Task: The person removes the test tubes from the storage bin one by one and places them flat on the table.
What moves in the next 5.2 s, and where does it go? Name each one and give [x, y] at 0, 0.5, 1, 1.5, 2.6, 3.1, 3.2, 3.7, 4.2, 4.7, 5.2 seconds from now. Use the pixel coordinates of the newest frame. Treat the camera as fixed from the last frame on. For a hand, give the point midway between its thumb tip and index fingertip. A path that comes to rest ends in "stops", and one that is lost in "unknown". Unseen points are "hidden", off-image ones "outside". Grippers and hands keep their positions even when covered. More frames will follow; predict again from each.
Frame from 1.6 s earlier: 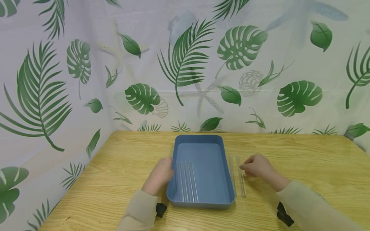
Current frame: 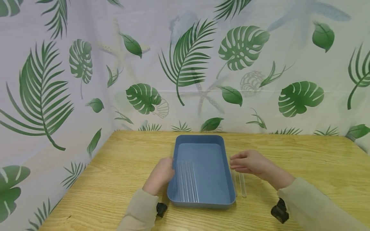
right hand: [232, 156] [224, 159] [215, 164] [213, 168] [207, 173] [204, 174] [203, 174] [201, 174] [200, 174] [199, 174] [197, 175]

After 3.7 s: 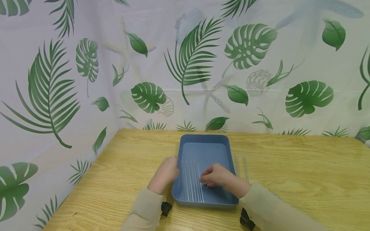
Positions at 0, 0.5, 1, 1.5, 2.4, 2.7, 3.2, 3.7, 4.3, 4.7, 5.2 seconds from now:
clear glass test tube: [198, 182] [198, 182] [198, 182] [196, 181] [197, 181] [198, 181] [199, 179] [201, 176] [204, 170] [208, 166] [216, 166]
right hand: [206, 173] [204, 173] [203, 173] [201, 175] [202, 176] [203, 176] [203, 175] [206, 169] [208, 163] [212, 161] [219, 161]

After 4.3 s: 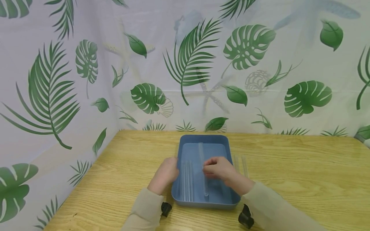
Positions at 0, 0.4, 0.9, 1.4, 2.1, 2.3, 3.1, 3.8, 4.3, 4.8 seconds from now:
clear glass test tube: [204, 170] [207, 166] [216, 166] [228, 166] [243, 168] [248, 171] [258, 174] [259, 177] stops
right hand: [208, 163] [211, 161] [218, 161] [230, 161] [243, 163] [247, 163] [258, 166] [259, 170] stops

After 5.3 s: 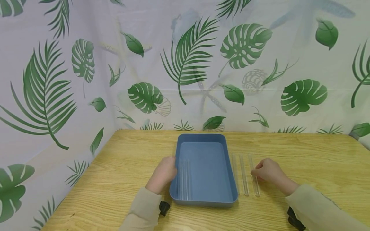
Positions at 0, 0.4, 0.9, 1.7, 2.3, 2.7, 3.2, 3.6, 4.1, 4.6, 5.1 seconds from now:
right hand: [254, 169] [255, 170] [255, 169] [252, 160] [245, 160] [239, 159] [232, 161] [231, 164] [230, 165] [231, 165] [223, 164]

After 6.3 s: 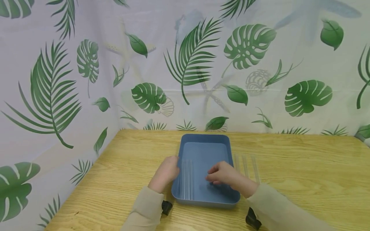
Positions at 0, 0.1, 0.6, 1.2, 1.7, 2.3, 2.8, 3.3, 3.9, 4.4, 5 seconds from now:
clear glass test tube: [191, 180] [191, 180] [191, 180] [191, 180] [191, 180] [189, 180] [189, 179] [187, 178] [188, 178] [189, 175] [196, 173]
right hand: [211, 172] [210, 172] [205, 174] [199, 173] [197, 174] [196, 173] [196, 172] [192, 173] [192, 173] [194, 169] [201, 166]

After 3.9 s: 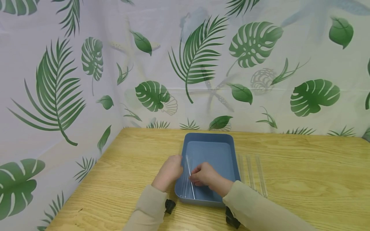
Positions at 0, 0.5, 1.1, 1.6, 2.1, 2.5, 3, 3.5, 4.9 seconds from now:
clear glass test tube: [191, 177] [192, 174] [200, 172] [213, 171] [223, 169] [230, 170] [238, 170] [247, 172] [268, 176]
right hand: [196, 172] [197, 168] [204, 165] [215, 163] [225, 162] [230, 163] [237, 162] [246, 164] [267, 167]

